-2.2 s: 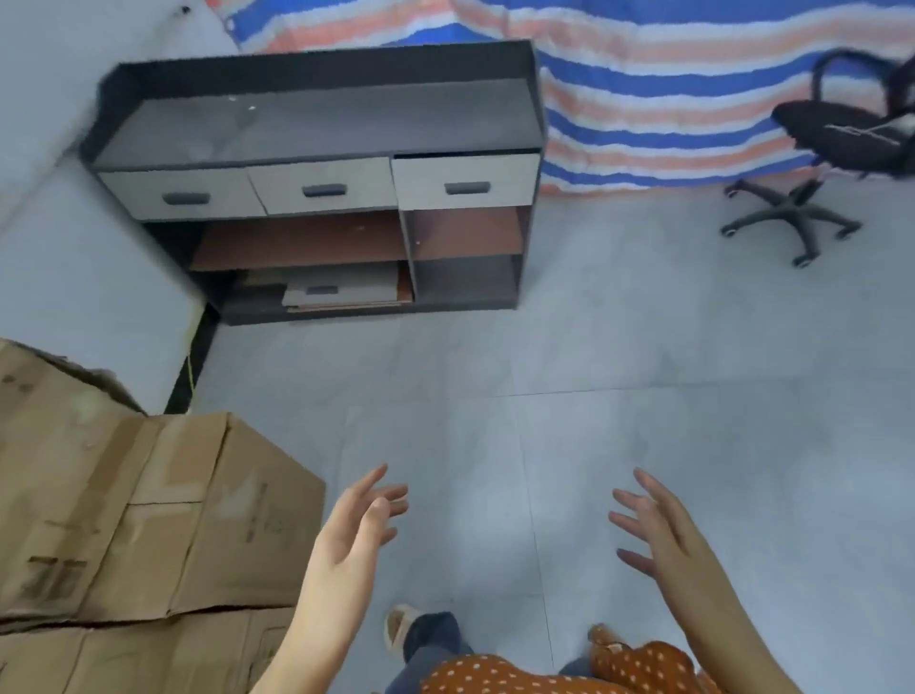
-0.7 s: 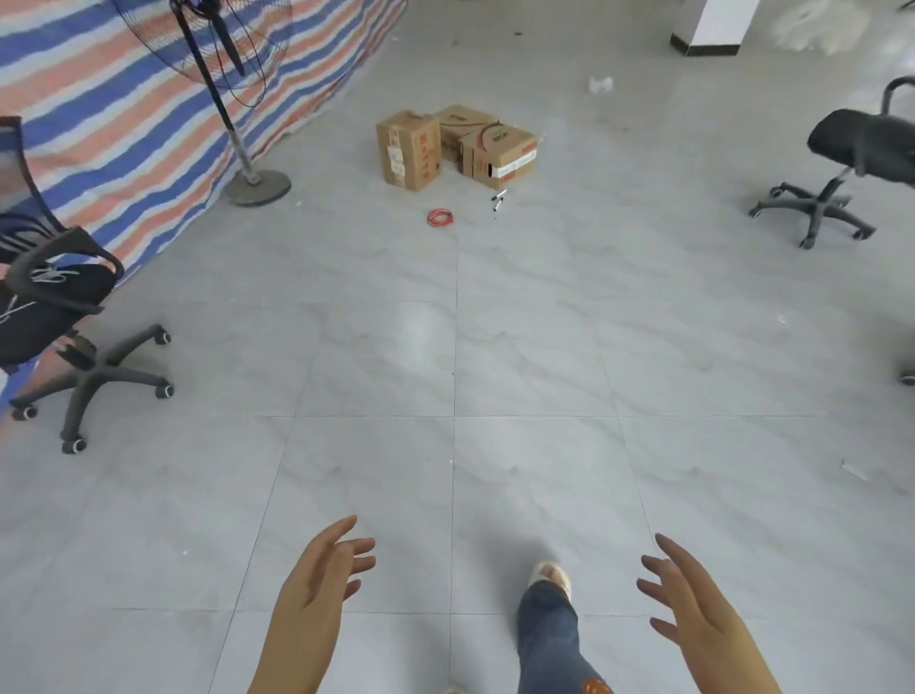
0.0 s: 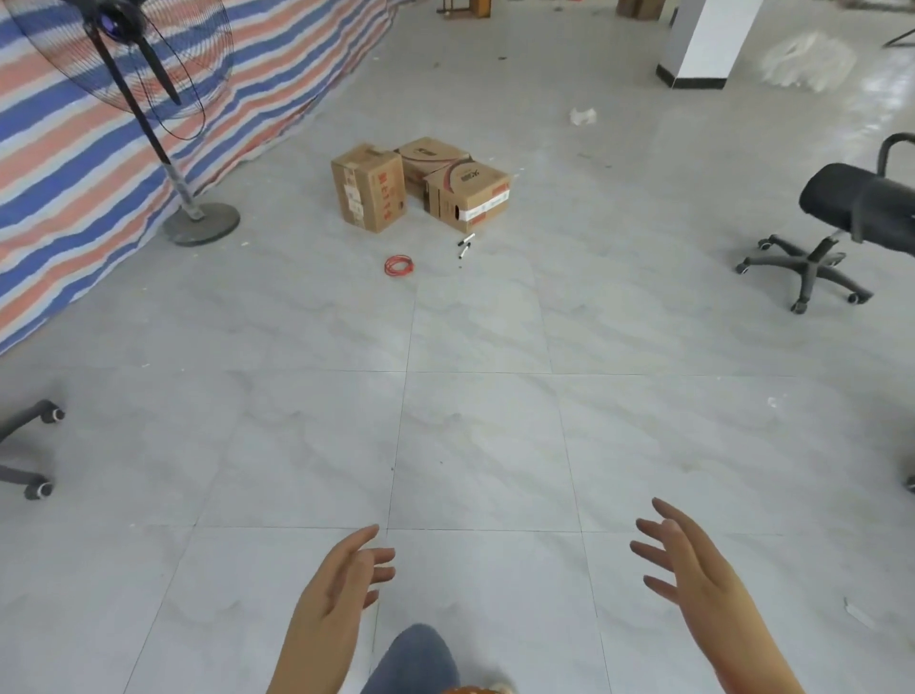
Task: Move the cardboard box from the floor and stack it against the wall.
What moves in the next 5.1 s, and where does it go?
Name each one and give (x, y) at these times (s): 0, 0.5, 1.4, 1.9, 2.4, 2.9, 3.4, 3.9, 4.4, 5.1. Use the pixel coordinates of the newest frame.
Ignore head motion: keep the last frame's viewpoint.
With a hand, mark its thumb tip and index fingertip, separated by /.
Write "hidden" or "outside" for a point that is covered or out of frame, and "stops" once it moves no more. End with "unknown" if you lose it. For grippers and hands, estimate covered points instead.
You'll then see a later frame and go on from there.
cardboard box with red and black arc and white tape: (467, 193) (467, 193) (467, 193) (467, 193) (467, 193) (467, 193) (467, 193) (467, 193) (469, 189) (468, 124)
left hand: (362, 555)/(385, 535) (437, 283)/(450, 279) (531, 146)/(539, 142) (528, 102)/(533, 101) (536, 73)/(540, 72) (526, 69)/(528, 71) (490, 89)/(492, 90) (469, 169)/(464, 177) (459, 192)/(463, 194) (457, 117)/(455, 125)
right hand: (665, 523)/(645, 496) (627, 311)/(618, 305) (653, 143)/(640, 147) (633, 107)/(622, 111) (619, 67)/(612, 73) (587, 51)/(580, 55) (538, 65)/(534, 71) (506, 155)/(507, 162) (496, 167)/(496, 175) (488, 92)/(484, 97)

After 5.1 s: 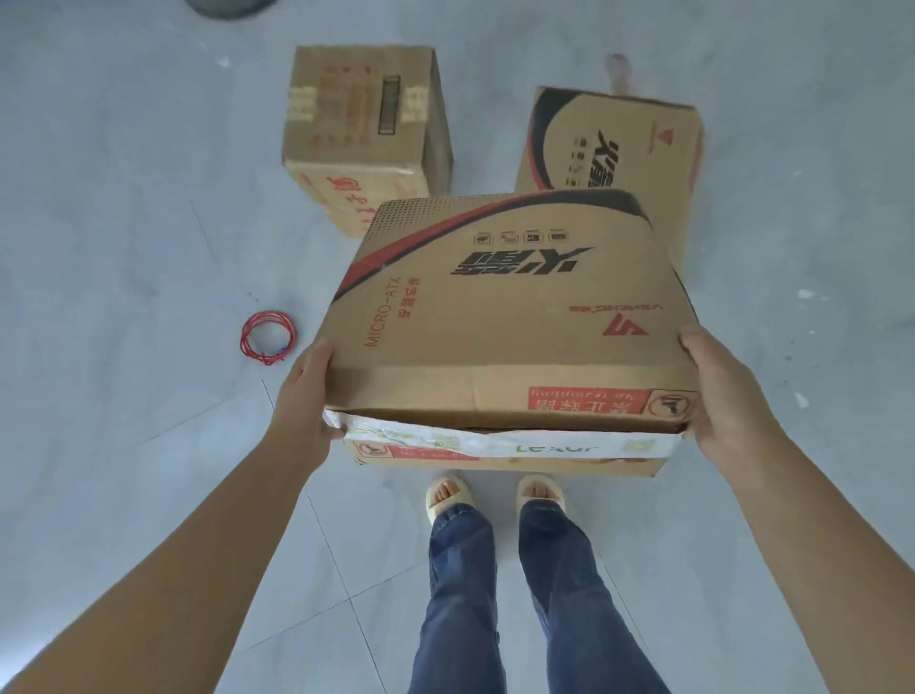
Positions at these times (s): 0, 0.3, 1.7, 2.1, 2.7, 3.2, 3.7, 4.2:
cardboard box with red and black arc and white tape: (509, 322) (385, 278) outside outside outside outside outside outside
left hand: (327, 341)/(335, 341) (31, 461)/(59, 439) outside outside outside outside outside unknown
right hand: (681, 332)/(651, 326) (659, 227)/(623, 223) outside outside outside outside outside unknown

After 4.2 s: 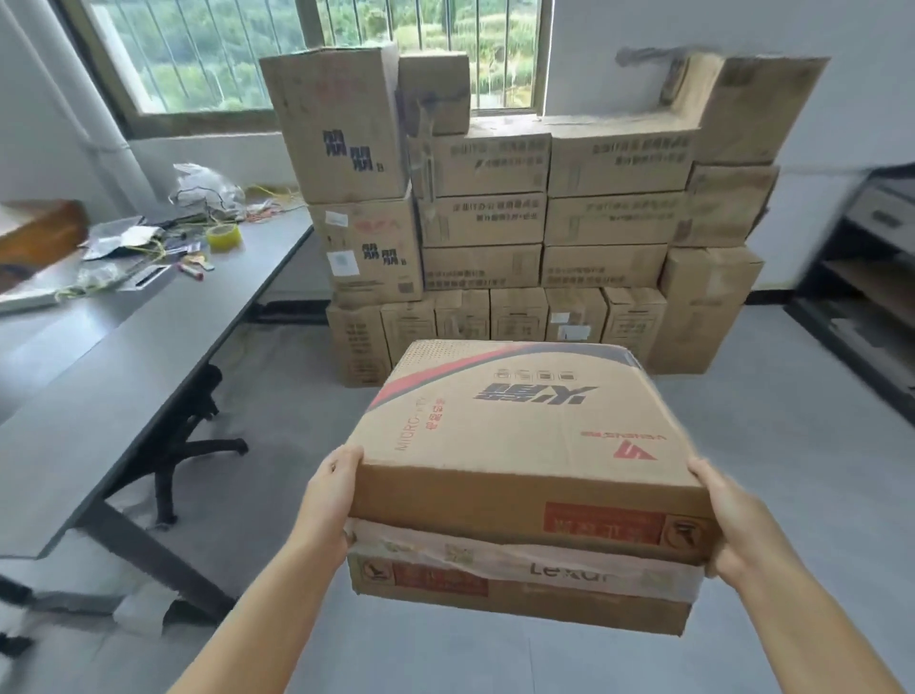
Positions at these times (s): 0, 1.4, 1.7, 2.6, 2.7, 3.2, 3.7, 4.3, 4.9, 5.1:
cardboard box with red and black arc and white tape: (526, 469) (564, 45) (548, 50) (535, 78) (535, 79) (532, 75) (532, 75) hidden hidden hidden
left hand: (352, 449)/(361, 445) (484, 42)/(485, 45) (480, 39)/(480, 44) (481, 72)/(478, 48) (482, 74)/(479, 50) (485, 64)/(485, 41) (503, 129)/(504, 120) (597, 239)/(605, 240) (776, 343)/(800, 345) (864, 376)/(893, 382)
right hand: (688, 457)/(668, 467) (638, 19)/(633, 24) (612, 17)/(608, 25) (593, 41)/(589, 54) (594, 44)/(590, 57) (579, 50)/(587, 33) (590, 145)/(596, 137) (667, 285)/(681, 283) (797, 432)/(833, 438) (867, 471)/(909, 485)

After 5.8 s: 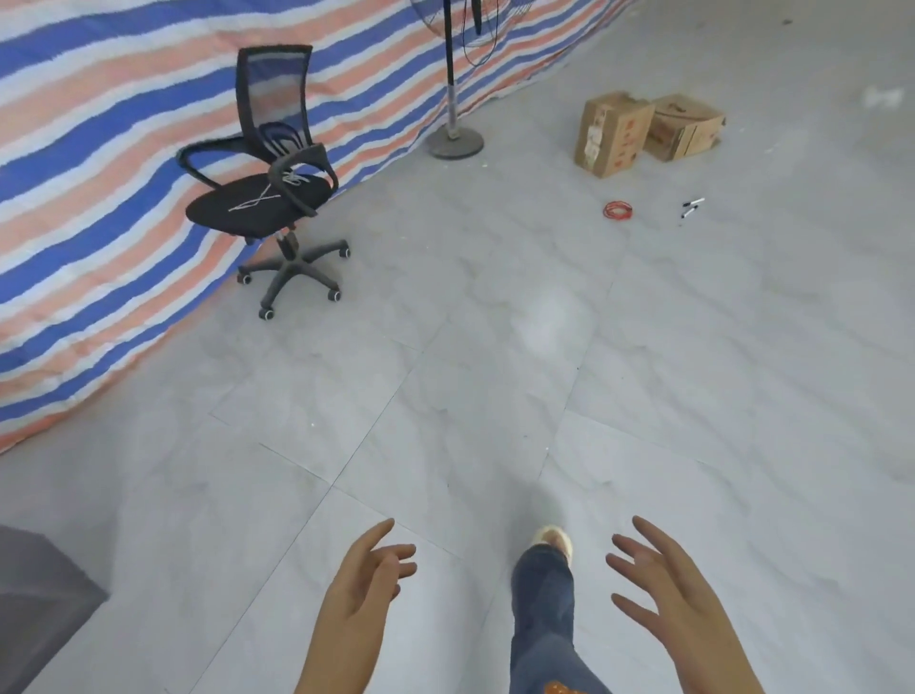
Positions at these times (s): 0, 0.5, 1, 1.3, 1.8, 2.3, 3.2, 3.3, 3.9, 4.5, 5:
left hand: (388, 559)/(402, 525) (491, 292)/(498, 273) (462, 151)/(471, 140) (470, 121)/(478, 112) (528, 60)/(533, 53) (527, 44)/(530, 42) outside outside outside (604, 28)/(602, 32) (582, 102)/(588, 104)
right hand: (631, 551)/(624, 519) (647, 277)/(640, 260) (587, 168)/(586, 157) (579, 137)/(578, 124) (625, 59)/(623, 51) (615, 46)/(614, 43) outside outside outside (653, 11)/(650, 17) (610, 89)/(615, 98)

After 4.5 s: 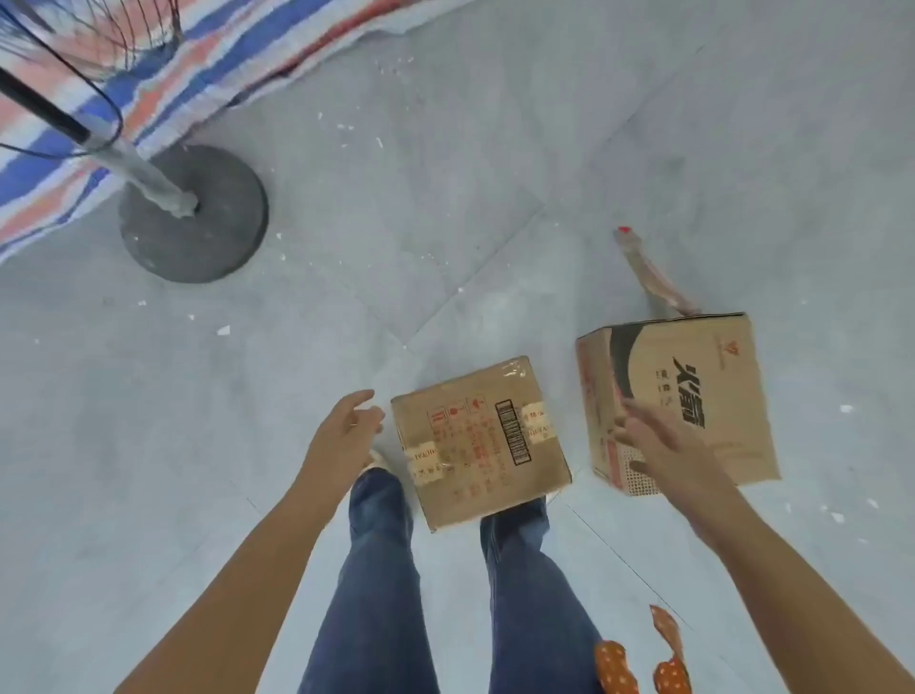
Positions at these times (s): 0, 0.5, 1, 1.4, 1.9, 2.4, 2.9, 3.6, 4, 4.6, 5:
small cardboard box with red calligraphy and barcode: (479, 442) (484, 452) (482, 457) (370, 394) (60, 519) outside outside outside outside outside outside
left hand: (371, 407)/(376, 391) (396, 380)/(405, 399) (393, 441)/(405, 448) (219, 453)/(234, 451) outside outside outside unknown
right hand: (625, 419)/(615, 401) (509, 343)/(521, 354) (500, 380)/(507, 397) (400, 338)/(407, 352) outside outside outside unknown

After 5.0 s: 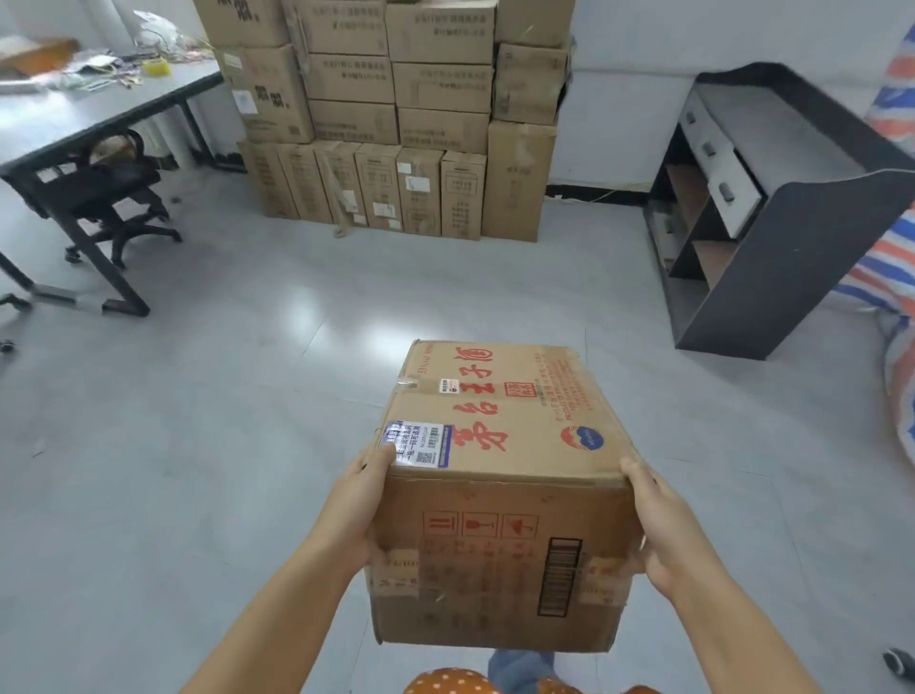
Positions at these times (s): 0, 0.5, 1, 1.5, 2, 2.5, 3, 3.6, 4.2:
small cardboard box with red calligraphy and barcode: (503, 486) (502, 310) (445, 212) (428, 133) (441, 4) outside outside stops
left hand: (384, 440)/(404, 438) (424, 263)/(434, 264) (378, 166)/(386, 170) (371, 89)/(374, 91) outside outside outside outside outside
right hand: (624, 459)/(602, 459) (584, 258)/(569, 260) (500, 167)/(490, 174) (471, 89)/(464, 92) outside outside outside outside outside

